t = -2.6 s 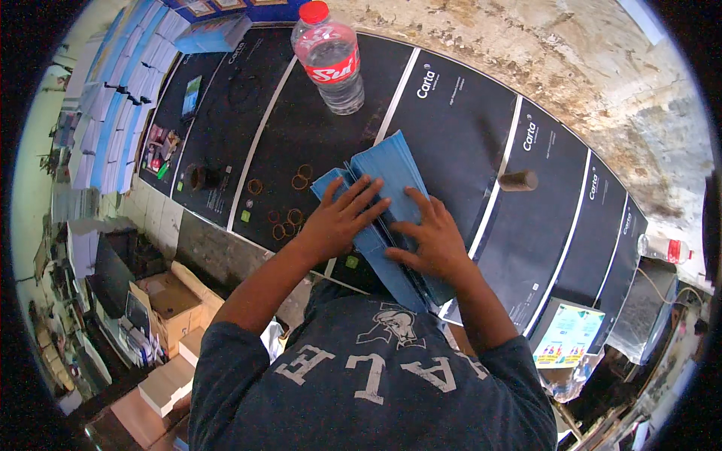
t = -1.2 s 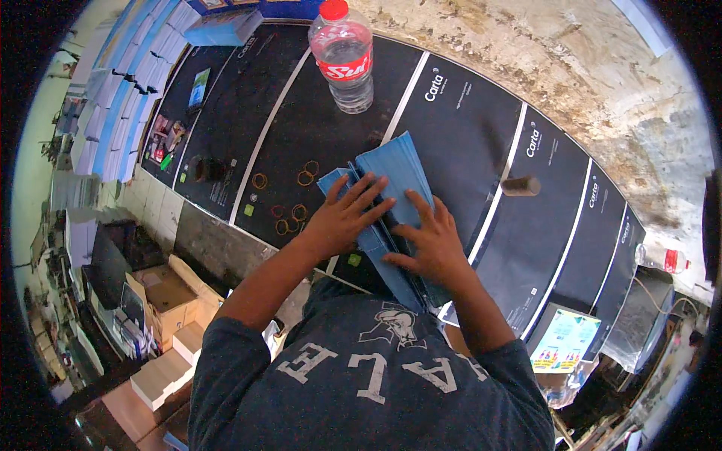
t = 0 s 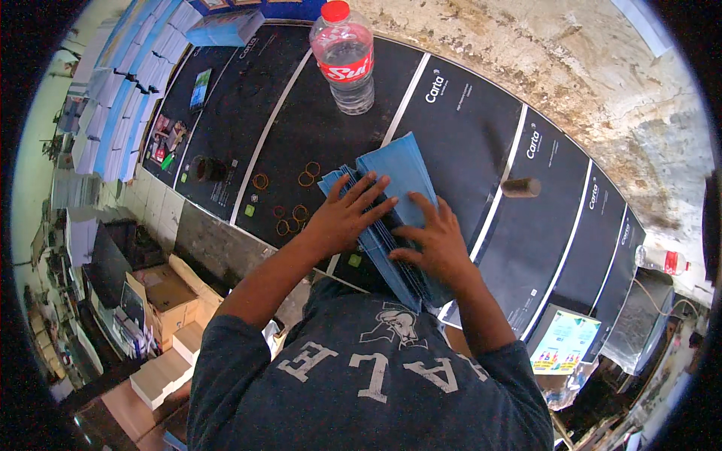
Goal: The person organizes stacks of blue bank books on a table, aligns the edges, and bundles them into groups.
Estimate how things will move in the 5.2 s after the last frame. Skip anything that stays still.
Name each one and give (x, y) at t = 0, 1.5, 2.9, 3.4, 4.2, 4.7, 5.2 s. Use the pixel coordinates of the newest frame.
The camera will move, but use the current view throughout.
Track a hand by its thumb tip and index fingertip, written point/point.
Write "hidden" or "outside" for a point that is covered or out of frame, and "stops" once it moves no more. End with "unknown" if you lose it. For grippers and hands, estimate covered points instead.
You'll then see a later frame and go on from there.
thick stack of blue bank books: (396, 221) (412, 205) (416, 276) (402, 268) (400, 254) (400, 255) (405, 251)
left hand: (362, 231)/(394, 199) (382, 208)/(411, 188) (361, 280)/(375, 223) (347, 272)/(364, 228) (340, 275)/(330, 216) (346, 270)/(326, 214) (345, 269)/(328, 214)
right hand: (395, 256)/(399, 232) (405, 228)/(432, 181) (392, 282)/(384, 238) (431, 303)/(457, 257) (444, 299)/(474, 266) (442, 293)/(476, 264) (450, 289)/(477, 257)

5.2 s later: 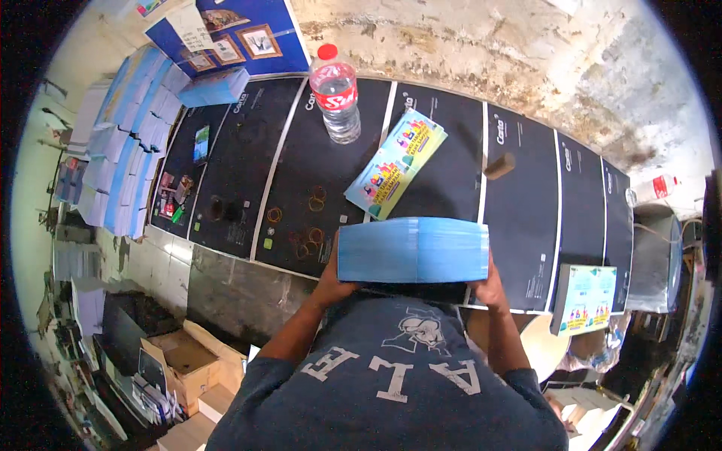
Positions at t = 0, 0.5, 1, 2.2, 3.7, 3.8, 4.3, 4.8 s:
thick stack of blue bank books: (414, 250) (416, 243) (326, 271) (98, 241) (103, 178) (103, 177) (78, 187) (81, 185)
left hand: (364, 281)/(338, 235) (370, 262)/(355, 234) (284, 309)/(275, 297) (85, 291)/(86, 289) (73, 226)/(82, 226) (68, 218)/(76, 212) (78, 169)/(90, 157) (84, 152)/(94, 144)
right hand: (464, 274)/(478, 239) (471, 264)/(474, 240) (375, 265)/(374, 238) (73, 208)/(71, 196) (96, 151)/(106, 137) (98, 150)/(107, 135) (75, 170)/(74, 141) (89, 231)/(85, 202)

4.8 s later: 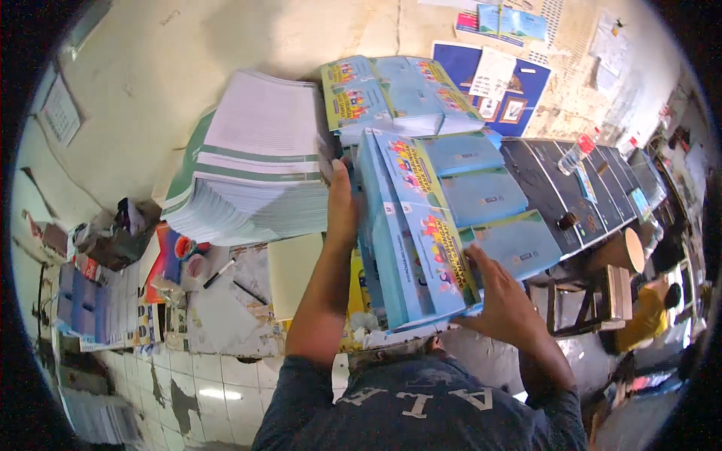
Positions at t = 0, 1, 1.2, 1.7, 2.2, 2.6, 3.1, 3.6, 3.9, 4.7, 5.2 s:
thick stack of blue bank books: (413, 223) (413, 223) (409, 224) (414, 231) (408, 230) (410, 229) (514, 182) (410, 224) (408, 226) (406, 228) (429, 236)
left hand: (332, 162)/(362, 154) (370, 123)/(374, 126) (370, 126)/(376, 129) (374, 121)/(381, 123) (355, 130)/(363, 119) (386, 198)/(373, 165) (384, 209)/(378, 177) (376, 208)/(364, 177) (379, 211)/(362, 176) (333, 194)/(345, 177) (399, 214)/(377, 191)
right hand: (455, 327)/(475, 247) (449, 324)/(459, 274) (449, 324)/(461, 267) (364, 249)/(427, 205) (372, 243)/(422, 217) (390, 225)/(434, 188) (521, 152)/(513, 139) (429, 196)/(422, 196) (413, 201)/(428, 185) (472, 194)/(456, 193) (457, 231)/(442, 222)

